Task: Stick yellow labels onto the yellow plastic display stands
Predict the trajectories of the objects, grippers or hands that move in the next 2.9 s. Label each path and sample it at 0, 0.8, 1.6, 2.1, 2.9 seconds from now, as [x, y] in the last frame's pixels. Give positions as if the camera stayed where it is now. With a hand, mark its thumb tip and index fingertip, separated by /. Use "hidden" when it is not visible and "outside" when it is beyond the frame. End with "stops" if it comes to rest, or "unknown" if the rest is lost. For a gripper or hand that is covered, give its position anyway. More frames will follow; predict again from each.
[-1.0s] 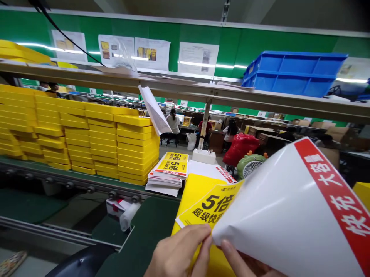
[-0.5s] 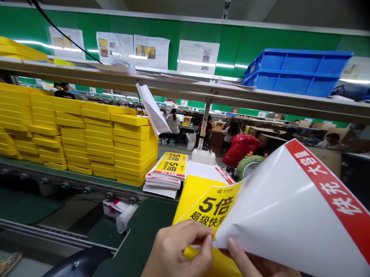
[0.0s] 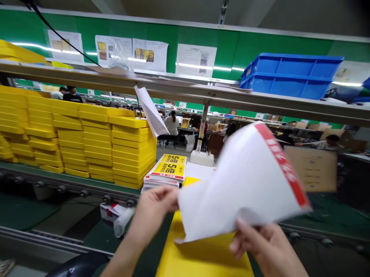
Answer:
yellow printed label: [169, 196] [49, 158] [216, 207] [212, 213] [212, 211]
white backing sheet with red strip: [243, 185] [202, 173] [191, 172] stops
left hand: [178, 191]/[180, 196] [135, 209]/[140, 195] [187, 208]/[179, 189] [187, 216]/[178, 196] [187, 215]/[180, 197]
right hand: [235, 220]/[232, 230] [218, 171]/[215, 175] [234, 222]/[224, 208] [228, 228]/[219, 218] [229, 226]/[220, 219]

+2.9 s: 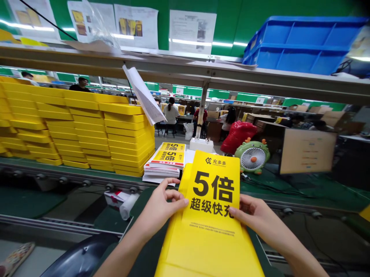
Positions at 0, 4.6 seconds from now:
yellow printed label: [213, 195] [178, 190]
right hand: [230, 208]/[221, 201] [256, 184]/[259, 183]

